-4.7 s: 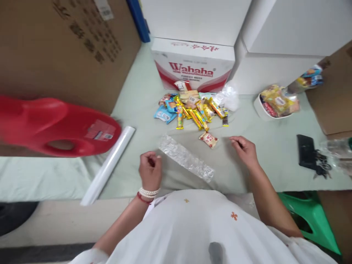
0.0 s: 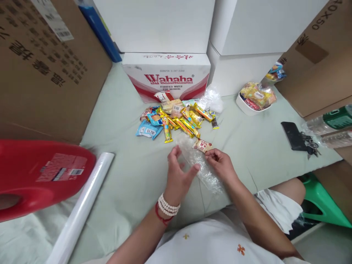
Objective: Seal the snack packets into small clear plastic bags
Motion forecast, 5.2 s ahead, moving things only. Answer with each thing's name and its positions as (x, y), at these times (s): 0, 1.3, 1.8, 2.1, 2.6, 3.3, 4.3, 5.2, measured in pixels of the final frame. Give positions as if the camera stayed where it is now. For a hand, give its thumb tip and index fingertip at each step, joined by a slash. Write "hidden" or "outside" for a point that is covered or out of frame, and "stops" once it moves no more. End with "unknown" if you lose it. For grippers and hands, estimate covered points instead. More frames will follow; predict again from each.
clear plastic wrap sheet: (200, 164) (198, 182) (200, 184) (201, 184) (200, 182) (193, 182) (181, 176) (178, 164)
left hand: (198, 162)/(183, 148) (202, 166)/(199, 167) (207, 166)/(202, 169) (208, 170)/(204, 172) (204, 166)/(199, 168) (171, 177)/(167, 179) (152, 167)/(151, 173) (167, 182)/(170, 176)
right hand: (205, 157)/(206, 157) (209, 170)/(205, 170) (209, 175)/(207, 174) (207, 166)/(205, 171) (204, 167)/(202, 172) (212, 162)/(211, 167) (196, 161)/(197, 159) (194, 172)/(202, 152)

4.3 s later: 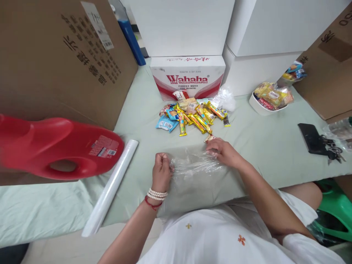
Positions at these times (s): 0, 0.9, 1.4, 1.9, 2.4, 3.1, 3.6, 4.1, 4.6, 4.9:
clear plastic wrap sheet: (193, 164) (189, 155) (195, 166) (203, 167) (198, 172) (200, 169) (199, 169) (201, 171) (199, 170) (194, 169)
light blue snack packet: (167, 125) (167, 125) (167, 125) (167, 125) (167, 125) (167, 125) (167, 125) (170, 129) (207, 155) (201, 155)
small red and cream snack packet: (210, 139) (210, 139) (210, 139) (210, 139) (210, 139) (214, 143) (225, 130) stops
left hand: (168, 154)/(167, 160) (179, 170)/(182, 165) (170, 169)/(171, 160) (192, 172)/(195, 165) (175, 157)/(178, 152) (187, 173)/(186, 158) (186, 173)/(187, 158) (186, 172)/(187, 158) (185, 171)/(186, 157) (183, 169)/(183, 156)
right hand: (207, 152)/(207, 152) (204, 163)/(212, 147) (223, 170)/(219, 156) (232, 181)/(226, 162) (235, 179)/(228, 160) (219, 142)/(220, 142) (202, 115)/(202, 116) (176, 132)/(171, 124) (215, 160)/(207, 150) (211, 161)/(201, 150)

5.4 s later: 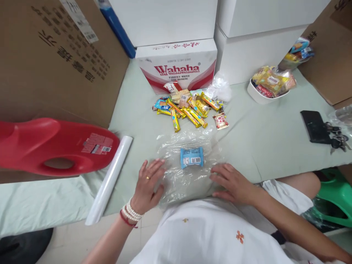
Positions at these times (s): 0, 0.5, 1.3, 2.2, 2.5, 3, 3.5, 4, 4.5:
clear plastic wrap sheet: (188, 166) (184, 154) (184, 154) (188, 155) (186, 149) (189, 152) (190, 156) (193, 157) (203, 153)
light blue snack packet: (192, 158) (192, 158) (186, 160) (184, 159) (187, 156) (192, 157) (190, 157) (188, 157) (197, 153)
left hand: (162, 181)/(167, 165) (168, 176)/(170, 176) (144, 170)/(145, 163) (150, 180)/(155, 172) (183, 165)/(190, 157) (186, 165)/(191, 156) (180, 170)/(189, 167) (175, 158)/(170, 157) (194, 162)/(201, 158)
right hand: (214, 190)/(209, 178) (217, 157)/(218, 161) (189, 161)/(185, 160) (186, 161)/(177, 156) (188, 161)/(178, 147) (190, 139)/(188, 129) (197, 166)/(182, 161) (196, 167)/(183, 165) (201, 176)/(195, 173)

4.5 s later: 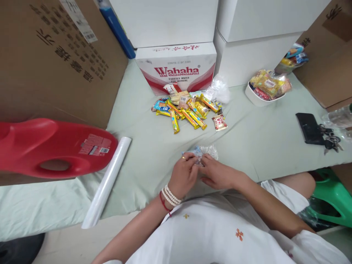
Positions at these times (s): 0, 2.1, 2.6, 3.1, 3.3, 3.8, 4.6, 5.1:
clear plastic wrap sheet: (202, 154) (282, 66) (276, 75) stops
light blue snack packet: (197, 155) (282, 67) (276, 74) stops
clear plastic wrap sheet: hidden hidden (219, 88) (217, 86) (218, 89) (201, 139) (202, 141) (221, 140)
right hand: (201, 177)/(195, 174) (278, 66)/(284, 63) (231, 91)/(229, 89) (214, 93)/(213, 93) (218, 90)/(218, 90) (209, 140)/(208, 139) (215, 131)/(218, 135) (235, 127)/(238, 132)

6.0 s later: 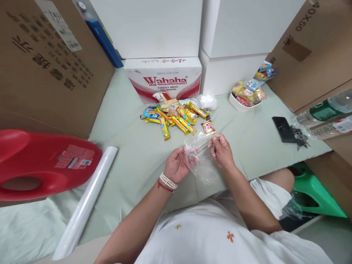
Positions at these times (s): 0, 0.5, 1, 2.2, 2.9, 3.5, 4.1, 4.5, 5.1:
clear plastic wrap sheet: (200, 154) (202, 151) (194, 155) (247, 140) (197, 158) (192, 163) (200, 163) (199, 166) (193, 174)
left hand: (184, 148)/(190, 148) (180, 146)/(175, 151) (164, 142)/(163, 149) (177, 167)/(176, 171) (183, 165)/(188, 165) (173, 173)/(171, 159) (189, 175)/(194, 164) (180, 163)/(182, 149) (176, 169)/(175, 155)
right hand: (213, 135)/(213, 141) (230, 134)/(219, 133) (215, 139)/(214, 143) (256, 124)/(252, 120) (181, 177)/(178, 176) (216, 188)/(209, 183) (192, 204)/(182, 192) (192, 205)/(182, 193) (189, 130)/(189, 128)

